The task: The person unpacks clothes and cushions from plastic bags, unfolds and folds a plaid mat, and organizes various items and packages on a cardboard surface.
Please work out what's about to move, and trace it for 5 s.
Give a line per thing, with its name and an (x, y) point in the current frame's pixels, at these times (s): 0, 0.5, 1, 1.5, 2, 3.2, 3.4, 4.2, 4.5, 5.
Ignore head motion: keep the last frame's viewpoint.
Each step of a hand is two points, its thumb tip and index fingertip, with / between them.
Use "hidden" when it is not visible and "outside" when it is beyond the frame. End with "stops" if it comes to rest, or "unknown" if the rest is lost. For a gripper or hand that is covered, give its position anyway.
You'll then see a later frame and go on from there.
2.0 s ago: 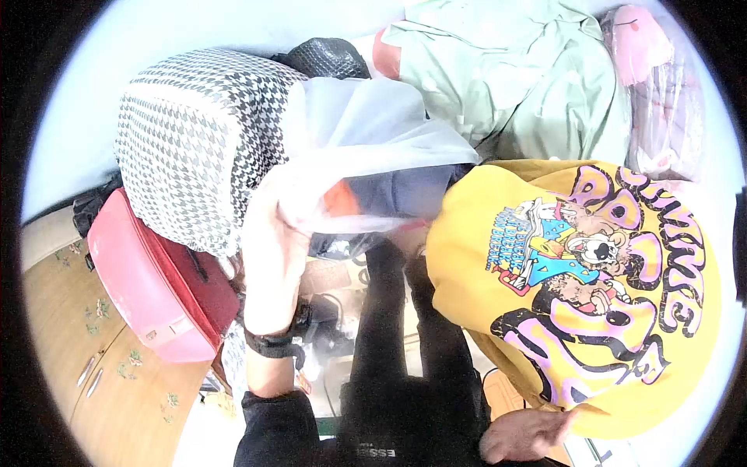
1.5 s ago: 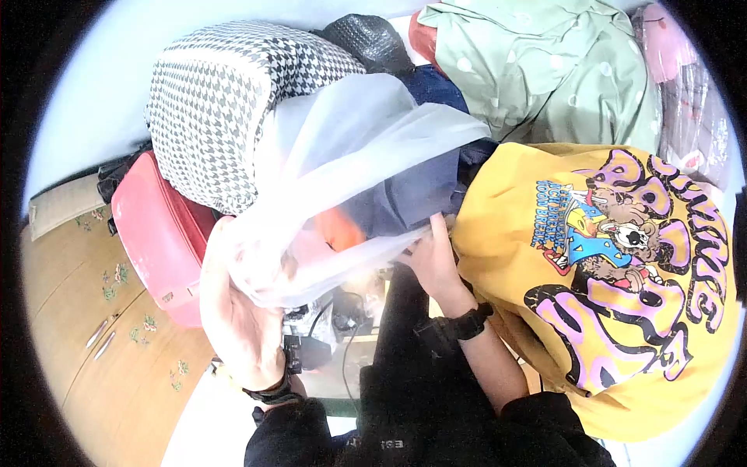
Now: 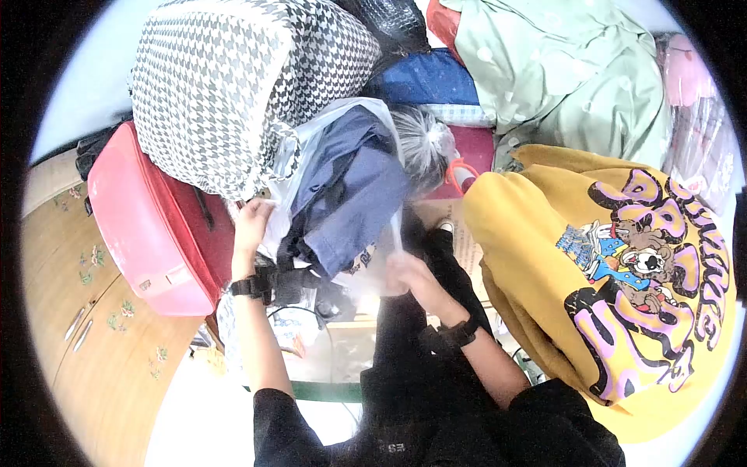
translucent plastic bag of navy clothes: (341, 193) (343, 203) (421, 267) (451, 246) (452, 184) (434, 221) (430, 230) (442, 221) stops
houndstooth storage bag: (239, 88) (239, 88) (239, 88) (239, 88) (239, 88) (239, 88) (239, 88) (239, 88) (242, 81) (265, 102)
left hand: (268, 201)/(271, 203) (270, 284)/(274, 266) (424, 380)/(427, 377) (458, 305)/(456, 303) (462, 271)/(459, 267) unknown
right hand: (389, 272)/(388, 276) (406, 308)/(404, 310) (485, 368)/(484, 365) (474, 265)/(475, 267) (462, 205)/(461, 205) unknown

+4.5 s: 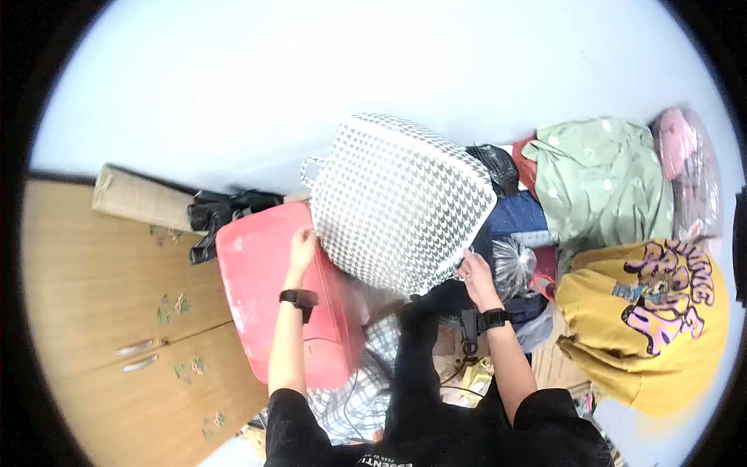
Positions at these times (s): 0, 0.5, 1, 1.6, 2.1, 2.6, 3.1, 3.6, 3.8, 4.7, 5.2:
houndstooth storage bag: (399, 204) (411, 225) (420, 240) (438, 310) (463, 282) (489, 288) (516, 369) (582, 379) (577, 365) (558, 388) (558, 388)
navy duffel bag: (455, 286) (455, 286) (455, 286) (455, 286) (455, 286) (455, 286) (455, 286) (455, 286) (455, 286) (475, 233) (459, 222)
left hand: (315, 229)/(316, 224) (322, 151)/(321, 158) (339, 220)/(337, 222) (378, 344)/(377, 352) (412, 286)/(403, 297) (476, 262)/(469, 262) (567, 373)/(558, 373) (611, 393)/(612, 391) (582, 368)/(590, 362) (494, 295)/(497, 285) (486, 267)/(486, 258)
right hand: (465, 255)/(462, 261) (469, 298)/(468, 307) (476, 306)/(469, 317) (529, 321)/(526, 327) (545, 336)/(537, 343) (529, 390)/(516, 394) (546, 456)/(537, 454) (587, 445)/(590, 445) (580, 405)/(583, 405) (533, 362)/(538, 364) (498, 250)/(516, 245)

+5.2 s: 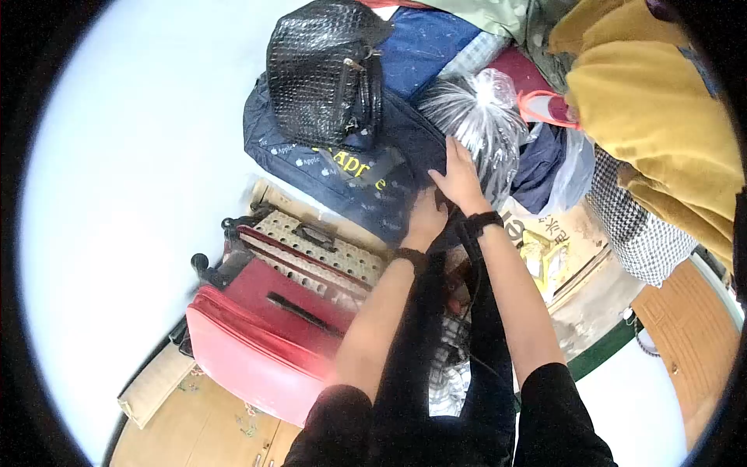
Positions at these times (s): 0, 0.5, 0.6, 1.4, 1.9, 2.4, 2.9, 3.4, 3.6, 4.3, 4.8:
black crocodile-pattern handbag: (324, 72) (302, 74) (306, 76) (236, 254) (294, 352) (479, 454) hidden (239, 404) (239, 401) (252, 406) (252, 406)
navy duffel bag: (356, 169) (311, 175) (300, 173) (316, 145) (330, 283) (375, 389) outside (316, 409) (314, 412) (328, 414) (328, 414)
left hand: (441, 200)/(432, 184) (351, 95)/(295, 83) (347, 92)/(295, 78) (233, 272)/(231, 260) (315, 350)/(328, 334) (445, 457)/(431, 436) outside (261, 416)/(250, 412) (272, 412)/(250, 410) (376, 382)/(351, 379) (510, 231)/(504, 220)
right hand: (435, 167)/(454, 134) (373, 198)/(374, 178) (361, 211)/(363, 188) (343, 293)/(311, 248) (360, 364)/(326, 341) outside unknown

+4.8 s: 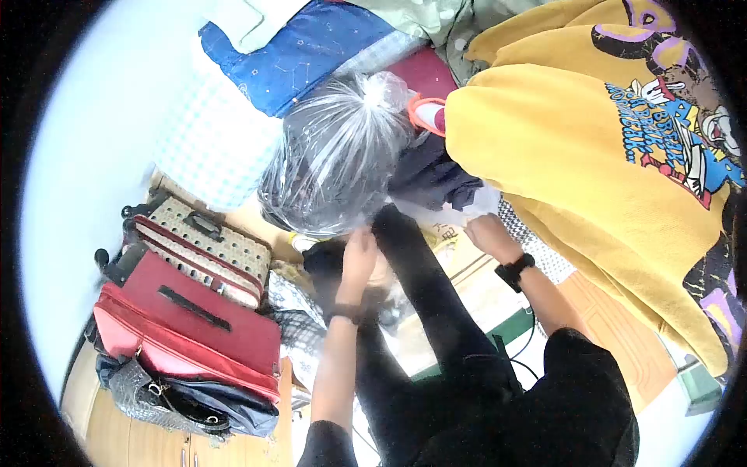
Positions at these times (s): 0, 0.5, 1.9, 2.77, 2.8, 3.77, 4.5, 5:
translucent plastic bag of navy clothes: (441, 181) (433, 202) (307, 276) (220, 275) (216, 273) (223, 223) (241, 232) (226, 238)
knotted clear bag of black clothes: (335, 158) (327, 153) (296, 317) (286, 342) (289, 344) (298, 257) (309, 250) (317, 204)
yellow plastic bag with red print: (306, 240) (306, 240) (306, 240) hidden hidden (326, 187) (341, 166) (367, 156)
left hand: (372, 236)/(368, 225) (387, 113)/(378, 85) (315, 397)/(312, 393) (295, 402)/(289, 396) (294, 401)/(288, 394) (268, 330)/(255, 322) (277, 340)/(266, 333) (283, 290)/(271, 287)
right hand: (467, 227)/(473, 230) (466, 260)/(471, 265) (346, 285)/(358, 281) (247, 345)/(250, 342) (249, 351)/(252, 348) (343, 183)/(348, 176) (346, 157)/(349, 151) (406, 165)/(398, 159)

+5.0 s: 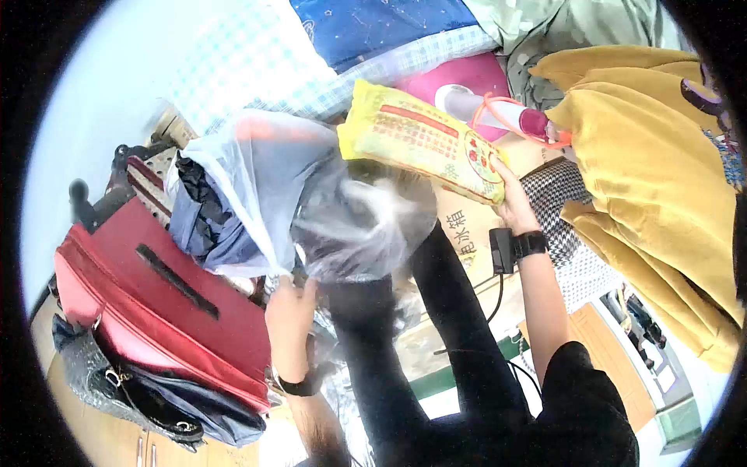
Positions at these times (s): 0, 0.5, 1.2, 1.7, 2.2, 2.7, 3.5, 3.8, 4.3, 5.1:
translucent plastic bag of navy clothes: (243, 193) (230, 203) (254, 182) (246, 189) (196, 238) (196, 250) (188, 257) (184, 250) (186, 248) (179, 251)
yellow plastic bag with red print: (423, 142) (346, 293) (330, 219) (316, 265) (307, 214) (295, 240) (286, 226) (276, 220) (308, 265) (319, 270)
pink and blue floral cloth: hidden (371, 99) (385, 93) (380, 92) (485, 378) (352, 456) (351, 332) (319, 342) (352, 428) (286, 316)
left hand: (309, 277)/(290, 271) (338, 277)/(312, 248) (305, 222)/(300, 218) (286, 304)/(273, 310) (290, 274)/(296, 254) (273, 325)/(280, 302) (305, 349)/(303, 334) (271, 339)/(280, 314) (324, 367)/(311, 337) (235, 345)/(249, 339)
right hand: (492, 154)/(478, 147) (445, 304)/(425, 297) (399, 99)/(413, 88) (397, 100)/(400, 93) (545, 234)/(519, 227) (365, 365)/(324, 315) (413, 261)/(393, 246) (359, 285)/(342, 255) (328, 317)/(312, 302) (331, 271)/(330, 241)

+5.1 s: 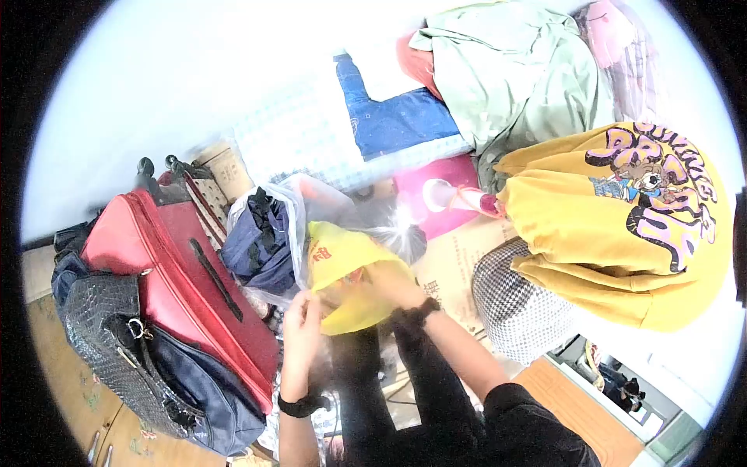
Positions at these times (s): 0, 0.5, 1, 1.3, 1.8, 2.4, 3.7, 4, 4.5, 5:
translucent plastic bag of navy clothes: (271, 237) (253, 248) (250, 262) (250, 262) (268, 252) (250, 253) outside outside stops
yellow plastic bag with red print: (354, 278) (336, 301) (335, 319) (300, 332) (284, 350) (274, 335) (394, 23) (404, 33) (328, 61) (281, 34)
left hand: (313, 295)/(320, 296) (313, 331)/(310, 320) (356, 384)/(350, 364) (330, 347)/(329, 336) (299, 373)/(297, 360) (290, 361)/(287, 344) (370, 4)/outside (377, 15)/outside (308, 21)/(300, 27) (265, 27)/(262, 29)
right hand: (361, 280)/(362, 262) (395, 330)/(392, 326) (360, 365)/(340, 353) (341, 340)/(336, 331) (318, 299)/(312, 292) (245, 229)/(234, 221) outside (450, 18)/(466, 4) (374, 97)/(388, 69) (358, 120)/(358, 108)

